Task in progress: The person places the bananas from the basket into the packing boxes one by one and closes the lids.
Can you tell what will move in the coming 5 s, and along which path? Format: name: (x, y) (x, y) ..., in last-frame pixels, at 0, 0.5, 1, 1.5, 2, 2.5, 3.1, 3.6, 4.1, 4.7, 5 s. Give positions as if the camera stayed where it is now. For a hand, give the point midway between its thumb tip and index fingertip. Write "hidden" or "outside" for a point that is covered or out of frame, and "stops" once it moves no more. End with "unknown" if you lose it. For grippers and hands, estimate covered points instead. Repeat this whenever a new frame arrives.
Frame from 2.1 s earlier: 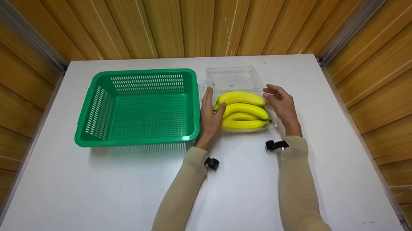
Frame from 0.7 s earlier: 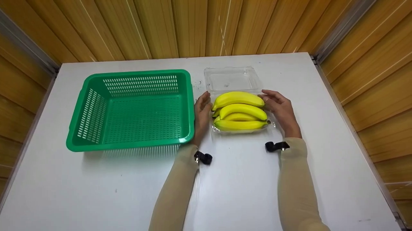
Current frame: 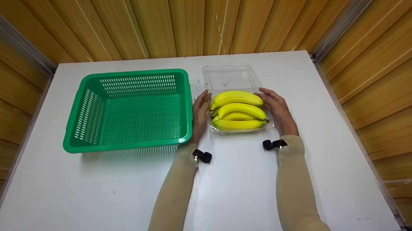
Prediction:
clear plastic clamshell box of bananas: (236, 102) (237, 100) (237, 96) (239, 100) (240, 102) (240, 108) (240, 109) (240, 111) (239, 111) (238, 107) (236, 101)
left hand: (211, 97) (211, 96) (211, 96) (210, 97) (209, 96) (208, 96) (208, 96) (210, 102) (211, 111) (213, 114) (210, 109)
right hand: (264, 94) (265, 94) (265, 94) (266, 93) (266, 94) (269, 94) (272, 92) (270, 95) (270, 104) (270, 105) (268, 101)

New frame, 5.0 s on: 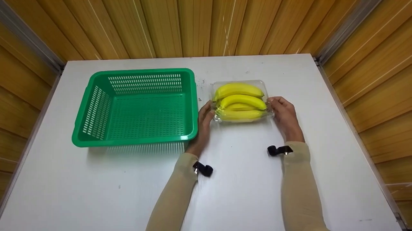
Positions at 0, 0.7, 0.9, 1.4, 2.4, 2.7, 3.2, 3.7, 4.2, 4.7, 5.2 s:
left hand: (215, 108) (217, 114) (218, 116) (218, 114) (222, 111) (218, 107) stops
right hand: (272, 101) (275, 112) (275, 115) (272, 112) (274, 109) (275, 104) stops

